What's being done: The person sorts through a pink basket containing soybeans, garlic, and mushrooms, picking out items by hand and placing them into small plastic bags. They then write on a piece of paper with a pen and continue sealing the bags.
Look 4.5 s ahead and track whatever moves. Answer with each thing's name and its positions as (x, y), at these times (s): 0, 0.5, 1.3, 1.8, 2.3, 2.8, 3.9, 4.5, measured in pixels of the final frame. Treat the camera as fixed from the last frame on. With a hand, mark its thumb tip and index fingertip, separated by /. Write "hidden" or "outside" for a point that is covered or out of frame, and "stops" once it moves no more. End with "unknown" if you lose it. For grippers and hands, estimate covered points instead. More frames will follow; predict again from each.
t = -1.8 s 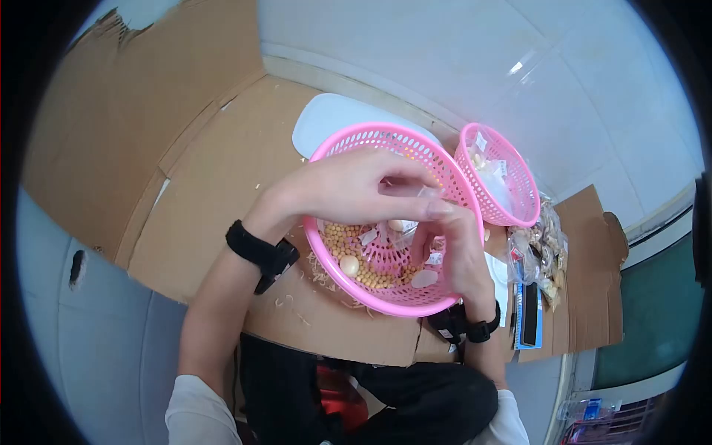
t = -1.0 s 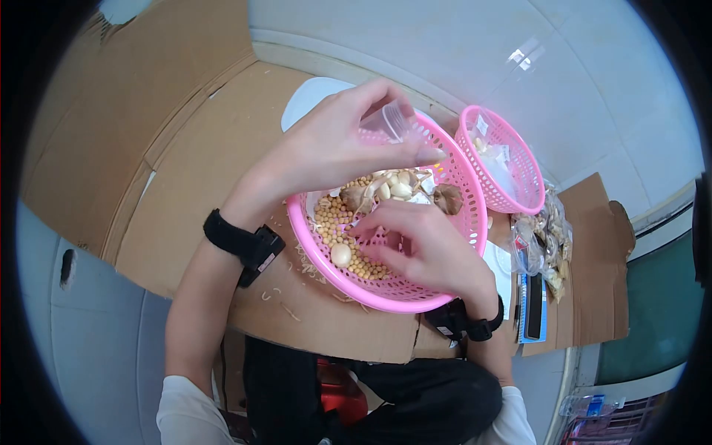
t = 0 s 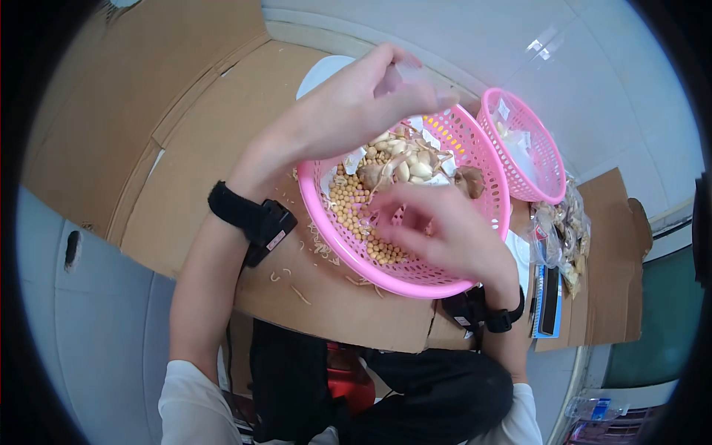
small clear zip bag: (407, 85) (411, 117) (414, 145) (410, 152) (408, 99) (426, 107) (421, 125) (410, 152)
left hand: (437, 88)/(413, 74) (442, 156)/(427, 102) (431, 191)/(438, 130) (425, 191)/(434, 137) (431, 79)/(424, 78) (437, 139)/(440, 84) (431, 155)/(435, 97) (419, 188)/(430, 132)
right hand: (388, 222)/(381, 200) (391, 242)/(384, 231) (447, 158)/(441, 148) (456, 169)/(439, 160) (401, 213)/(406, 212) (400, 230)/(405, 233) (470, 147)/(464, 146) (444, 169)/(436, 163)

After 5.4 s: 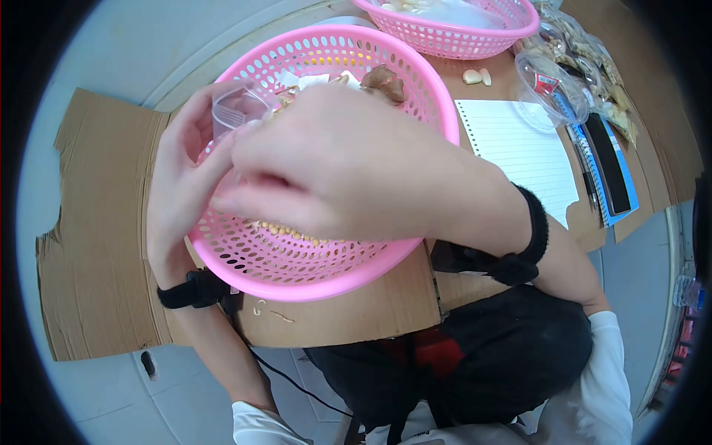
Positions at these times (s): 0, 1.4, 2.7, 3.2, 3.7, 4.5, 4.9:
small clear zip bag: (239, 115) (231, 115) (253, 156) (222, 121) (239, 111) stops
left hand: (255, 134)/(249, 91) (247, 116)/(252, 86) (273, 196)/(269, 115) (260, 149)/(248, 91) (259, 129)/(249, 83) stops
right hand: (260, 192)/(283, 173) (299, 169)/(300, 159) (273, 149)/(284, 136) (256, 128)/(265, 127) (337, 194)/(336, 188) (339, 213)/(346, 207) (334, 206)/(338, 201)

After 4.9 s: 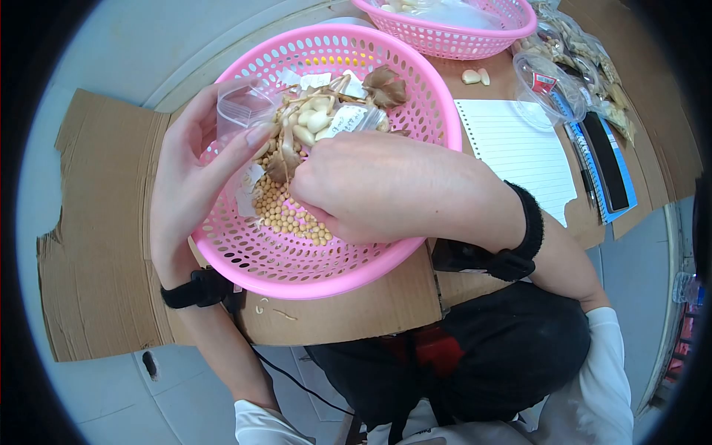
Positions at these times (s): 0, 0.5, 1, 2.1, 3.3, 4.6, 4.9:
small clear zip bag: (245, 113) (241, 112) (242, 130) (247, 147) (237, 114) (228, 110) (241, 125)
left hand: (264, 132)/(251, 85) (263, 125)/(252, 84) (272, 148)/(255, 88) (275, 170)/(266, 101) (256, 118)/(255, 85) (243, 123)/(239, 82) (260, 144)/(250, 93)
right hand: (336, 204)/(340, 200) (299, 197)/(301, 189) (258, 114)/(256, 101) (271, 122)/(285, 127) (349, 203)/(348, 197) (271, 174)/(263, 161) (253, 97)/(252, 83)

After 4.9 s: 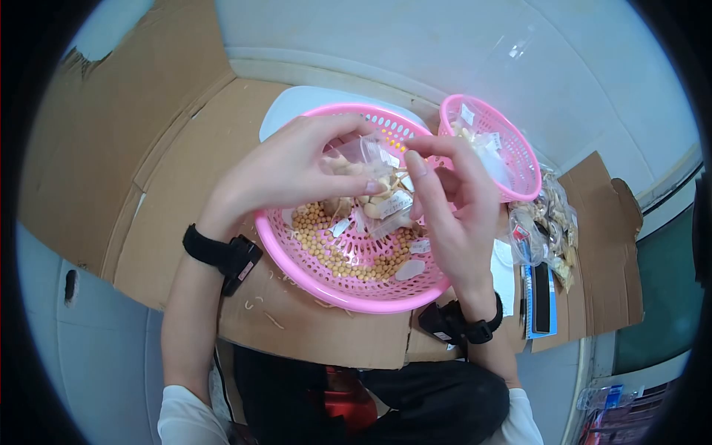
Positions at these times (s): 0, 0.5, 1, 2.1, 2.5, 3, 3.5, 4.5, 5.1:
small clear zip bag: (358, 159) (357, 176) (357, 175) (363, 149) (357, 133) (357, 130) (363, 131) (367, 158) (359, 176)
labelled bag of garlic cloves: (387, 206) (387, 206) (387, 206) (387, 206) (383, 205) (359, 196) stops
long pale mushroom stem: hidden hidden hidden hidden hidden hidden (396, 211) (425, 138) (373, 180)
left hand: (371, 185)/(374, 142) (365, 218)/(385, 158) (369, 218)/(391, 159) (371, 185)/(369, 129) (383, 161)/(356, 124) (388, 157)/(361, 123) (388, 167)/(354, 127) (371, 198)/(375, 129) (370, 220)/(384, 151)
right hand: (413, 164)/(414, 154) (361, 208)/(359, 192) (355, 213)/(360, 194) (423, 160)/(424, 155) (404, 215)/(410, 178) (387, 189)/(381, 157) (401, 217)/(413, 213) (445, 153)/(430, 144) (420, 184)/(415, 170)

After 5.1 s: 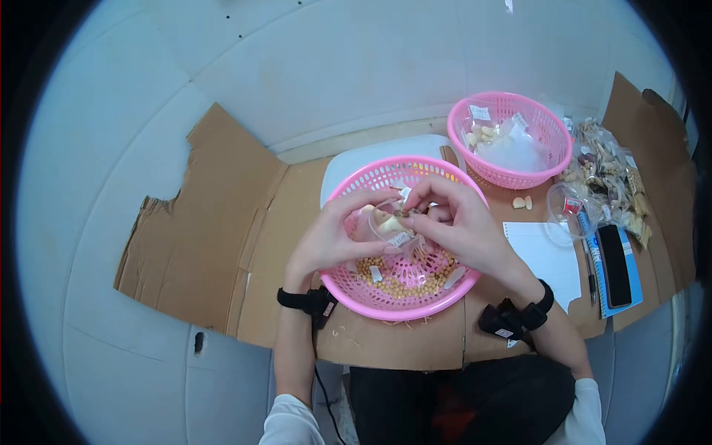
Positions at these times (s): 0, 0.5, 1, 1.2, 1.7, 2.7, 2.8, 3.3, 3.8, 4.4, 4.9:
small clear zip bag: (376, 225) (380, 219) (363, 204) (365, 206) (367, 206) (385, 224) (385, 224) (385, 224) (372, 209) (369, 219) (371, 223)
short tan mushroom piece: hidden hidden hidden hidden hidden (408, 198) (402, 203) (393, 226) hidden hidden hidden
left hand: (393, 254)/(391, 197) (392, 245)/(390, 195) (380, 209)/(372, 176) (382, 215)/(375, 179) (383, 220)/(377, 181) (389, 251)/(392, 198) (389, 252)/(392, 199) (390, 251)/(393, 200) (380, 227)/(373, 176) (380, 224)/(383, 190) (383, 217)/(387, 201)
right hand: (408, 219)/(406, 208) (441, 184)/(426, 172) (447, 231)/(442, 226) (446, 232)/(443, 227) (448, 244)/(446, 238) (417, 205)/(421, 191) (417, 209)/(420, 195) (436, 193)/(424, 181) (450, 228)/(444, 220) (449, 239)/(440, 227) (440, 225)/(427, 211)

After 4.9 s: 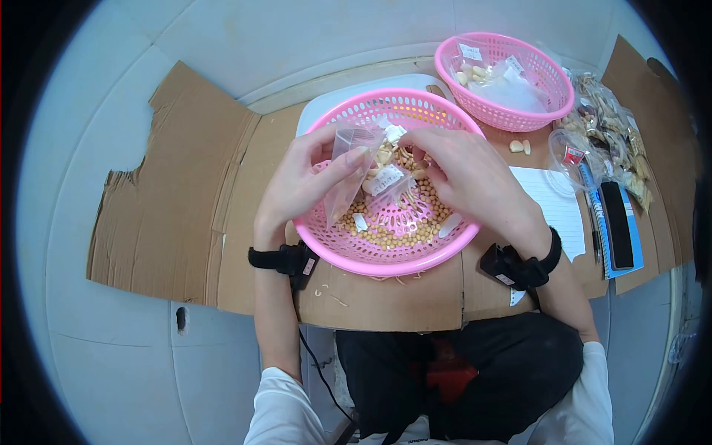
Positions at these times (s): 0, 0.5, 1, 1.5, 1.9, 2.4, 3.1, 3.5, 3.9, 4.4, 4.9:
small clear zip bag: (350, 162) (351, 163) (352, 165) (355, 164) (362, 164) stops
short beige mushroom piece: hidden hidden hidden (398, 141) (401, 117) hidden hidden hidden hidden hidden hidden
curved tan mushroom piece: hidden hidden (430, 211) (430, 211) (430, 211) (430, 211) (417, 189) (410, 177) (409, 137) (389, 145) hidden
left hand: (364, 154)/(369, 138) (365, 156)/(368, 136) (366, 159)/(370, 136) (372, 163)/(374, 135) (377, 189)/(376, 138) (376, 191)/(376, 141) (375, 170)/(372, 131) (377, 171)/(373, 134) (378, 179)/(375, 136) (376, 186)/(375, 139) (372, 174)/(371, 133)
right hand: (433, 164)/(417, 148) (431, 168)/(417, 156) (430, 174)/(411, 166) (408, 142)/(425, 143) (409, 123)/(418, 118) (418, 130)/(406, 117) (431, 197)/(429, 190) (418, 170)/(418, 161) (415, 135)/(418, 124) (404, 133)/(418, 136) (418, 175)/(430, 173)

